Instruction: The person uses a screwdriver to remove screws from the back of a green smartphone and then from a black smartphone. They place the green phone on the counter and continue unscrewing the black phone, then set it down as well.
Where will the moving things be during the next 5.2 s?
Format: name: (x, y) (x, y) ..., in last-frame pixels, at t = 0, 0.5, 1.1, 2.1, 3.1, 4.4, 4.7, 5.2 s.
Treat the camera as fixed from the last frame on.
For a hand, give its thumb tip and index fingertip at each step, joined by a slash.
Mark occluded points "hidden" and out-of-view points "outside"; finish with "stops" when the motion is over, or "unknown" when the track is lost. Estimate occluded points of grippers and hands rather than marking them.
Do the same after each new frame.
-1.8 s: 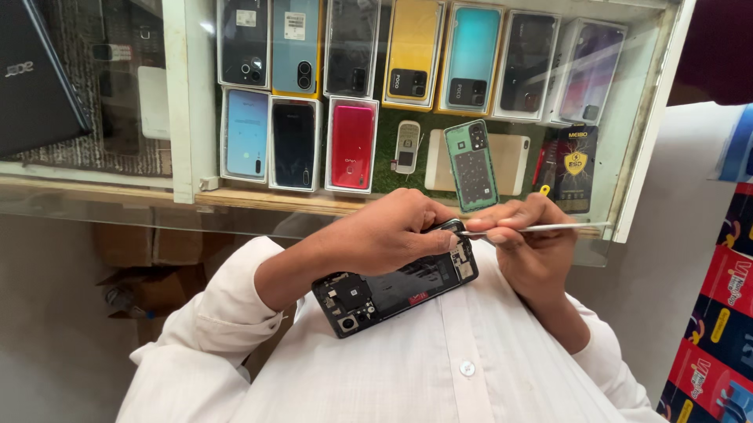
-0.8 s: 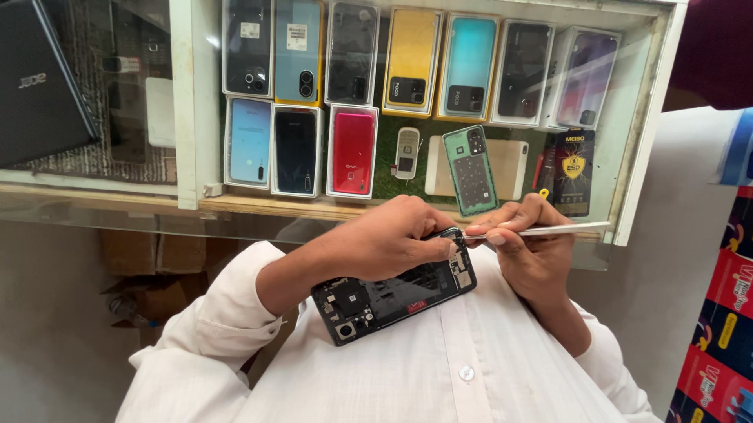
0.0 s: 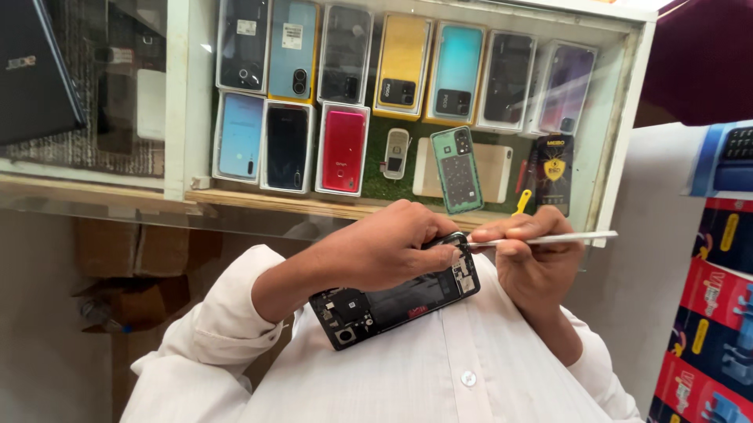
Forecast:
black smartphone with exposed internals: (395, 291) (438, 315) (478, 321) (466, 307) stops
thin silver metal tool: (541, 240) (571, 253) (627, 276) (601, 228) (581, 246) (572, 234) (567, 240) (564, 242)
left hand: (461, 257)/(459, 252) (501, 277)/(474, 278) (539, 288)/(539, 283) (534, 250)/(526, 258) (506, 260)/(520, 264) (505, 260)/(529, 271) (503, 260)/(527, 266) (500, 256)/(522, 261)
right hand: (511, 243)/(515, 235) (536, 246)/(552, 259) (590, 284)/(582, 263) (640, 240)/(673, 177) (571, 259)/(567, 241) (561, 243)/(557, 235) (552, 257)/(547, 240) (554, 262)/(539, 242)

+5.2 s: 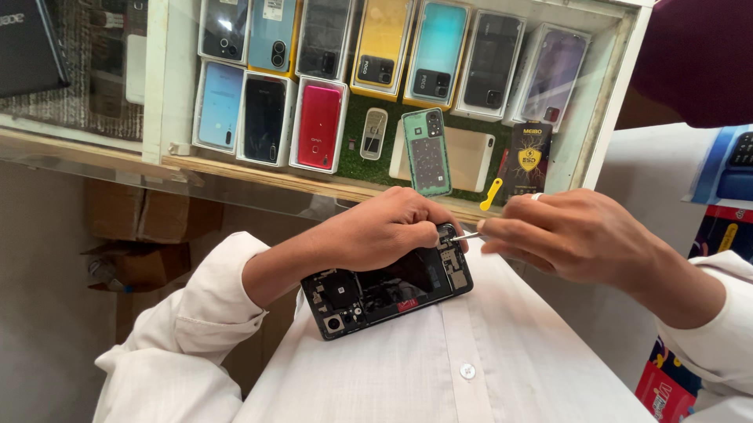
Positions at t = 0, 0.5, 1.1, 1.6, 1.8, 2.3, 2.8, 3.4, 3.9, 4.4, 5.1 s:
black smartphone with exposed internals: (387, 282) (389, 283) (387, 293) (388, 300) (392, 300) (395, 295) (395, 294) (397, 294) (396, 295) (392, 298) (391, 300)
thin silver metal tool: (506, 229) (508, 231) (515, 242) (509, 240) (512, 241) (518, 239) (519, 240) (523, 242) (520, 242) (516, 243) (517, 252)
left hand: (430, 236)/(457, 243) (433, 236)/(459, 243) (431, 249)/(459, 252) (435, 254)/(463, 261) (438, 254)/(465, 260) (448, 256)/(473, 253) (457, 260)/(470, 260) (464, 260)/(472, 260) (465, 263)/(467, 261) (468, 262)/(471, 264) (466, 273)/(461, 270)
right hand: (496, 249)/(481, 227) (493, 243)/(487, 227) (492, 260)/(490, 244) (502, 253)/(490, 238) (496, 264)/(490, 238) (503, 248)/(482, 230) (509, 249)/(501, 242) (508, 254)/(508, 240) (505, 259)/(507, 243) (501, 258)/(496, 246) (505, 263)/(497, 250)

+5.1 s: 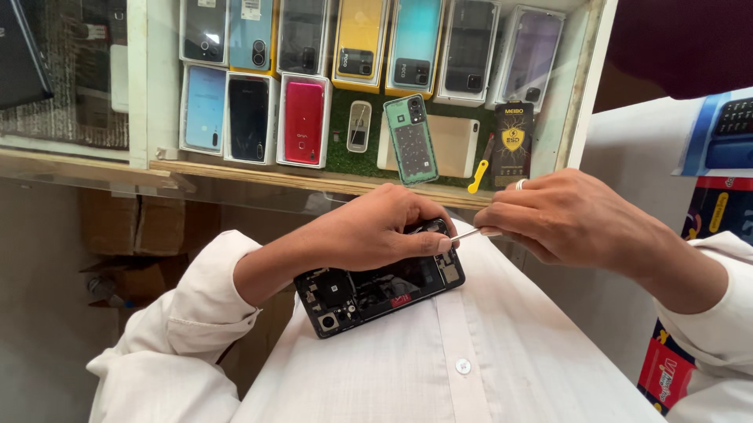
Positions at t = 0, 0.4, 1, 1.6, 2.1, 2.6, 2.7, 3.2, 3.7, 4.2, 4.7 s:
black smartphone with exposed internals: (379, 278) (378, 278) (379, 279) (379, 281) (379, 279) (377, 237) (382, 239) (381, 239) (399, 234) stops
thin silver metal tool: (501, 223) (499, 223) (500, 226) (502, 233) (501, 221) (488, 237) (508, 245) (548, 233) (499, 222) (494, 226) (498, 218)
left hand: (450, 245)/(448, 245) (446, 242)/(451, 244) (444, 246)/(448, 244) (426, 247)/(449, 244) (427, 253)/(453, 245) (410, 195)/(427, 181) (410, 196)/(428, 184) (407, 192)/(431, 181) (430, 181)/(454, 170) (438, 183)/(456, 175) (445, 183)/(461, 176)
right hand: (491, 236)/(481, 223) (490, 236)/(486, 220) (485, 240)/(486, 225) (493, 249)/(488, 231) (499, 231)/(481, 216) (484, 231)/(471, 217) (509, 224)/(490, 206) (532, 241)/(533, 194) (457, 194)/(462, 182) (452, 194)/(467, 197) (460, 194)/(475, 198)

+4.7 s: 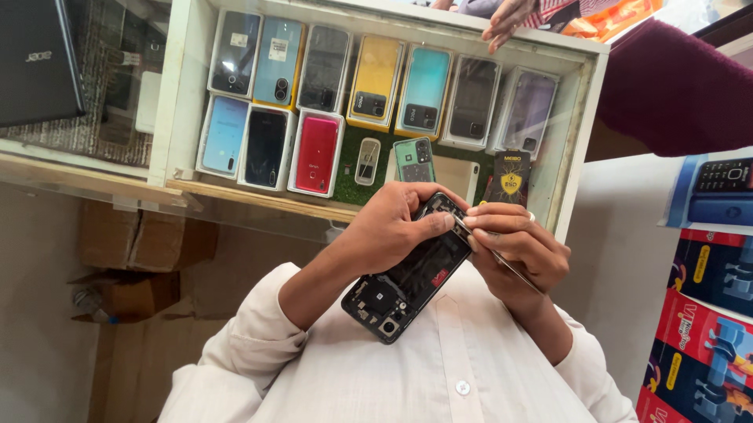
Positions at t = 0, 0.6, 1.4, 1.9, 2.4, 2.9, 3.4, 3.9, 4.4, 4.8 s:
thin silver metal tool: (499, 256) (500, 253) (496, 258) (489, 266) (490, 266) (490, 262) (492, 259) (495, 259) (511, 256) (516, 207)
left hand: (451, 221)/(465, 215) (457, 217)/(466, 212) (454, 225)/(466, 221) (449, 225)/(462, 219) (448, 224)/(457, 220) (447, 223)/(459, 217) (449, 226)/(459, 222) (451, 228)/(463, 225) (450, 231)/(468, 224) (454, 236)/(469, 233)
right hand: (464, 232)/(478, 237) (467, 227)/(479, 232) (468, 235)/(480, 239) (459, 235)/(472, 241) (457, 233)/(471, 239) (458, 231)/(472, 234) (460, 234)/(472, 235) (464, 237)/(478, 239) (471, 237)/(482, 229) (501, 196)/(498, 201)

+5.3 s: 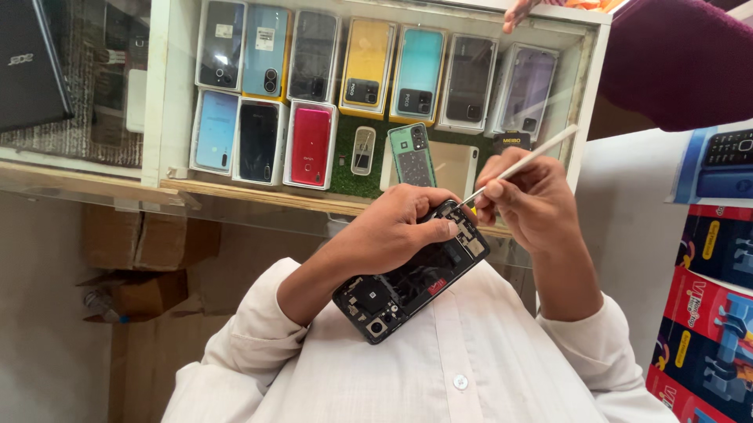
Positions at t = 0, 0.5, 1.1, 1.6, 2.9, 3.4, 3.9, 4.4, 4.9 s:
black smartphone with exposed internals: (411, 271) (412, 266) (410, 265) (406, 268) (413, 259) (408, 256) (435, 241) (424, 257) (407, 261)
thin silver metal tool: (515, 168) (509, 168) (515, 177) (541, 187) (495, 240) (500, 232) (518, 218) (506, 231) (478, 231)
left hand: (451, 228)/(466, 226) (449, 228)/(464, 226) (443, 223)/(465, 222) (447, 214)/(462, 222) (416, 175)/(431, 190) (414, 179)/(434, 180) (432, 155)/(444, 174) (412, 181)/(430, 180) (396, 162)/(401, 167)
right hand: (498, 184)/(493, 186) (488, 170)/(497, 190) (491, 184)/(482, 194) (519, 186)/(497, 182) (464, 223)/(463, 205) (470, 209)/(465, 193) (486, 188)/(485, 172) (469, 200)/(466, 184) (443, 202)/(438, 187)

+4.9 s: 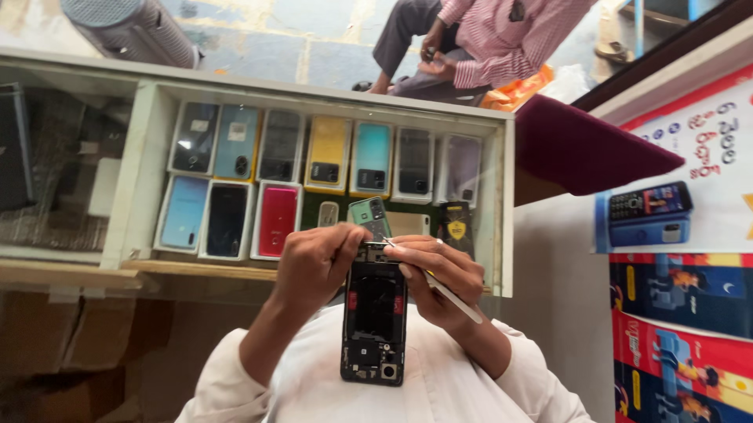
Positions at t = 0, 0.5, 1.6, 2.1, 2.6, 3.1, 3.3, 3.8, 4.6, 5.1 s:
black smartphone with exposed internals: (375, 314) (375, 308) (348, 324) (341, 330) (341, 340) (340, 339) (339, 341) (343, 343) (335, 342) (336, 346)
thin silver metal tool: (432, 280) (436, 273) (441, 251) (443, 261) (443, 268) (440, 265) (441, 268) (446, 272) (443, 294) (446, 299)
left hand: (360, 228)/(364, 232) (352, 234)/(383, 217) (383, 281)/(392, 284) (381, 295)/(380, 298) (383, 303)/(379, 304) (384, 303)/(375, 305) (384, 306)/(376, 308) (397, 309)/(388, 304) (390, 309)/(379, 310) (391, 309)/(376, 315)
right hand: (401, 258)/(396, 245) (406, 249)/(401, 240) (425, 255)/(422, 256) (421, 266)/(422, 270) (423, 276)/(422, 280) (422, 272)/(425, 280) (417, 274)/(422, 284) (418, 271)/(426, 294) (432, 300)/(423, 288) (442, 312)/(425, 298)

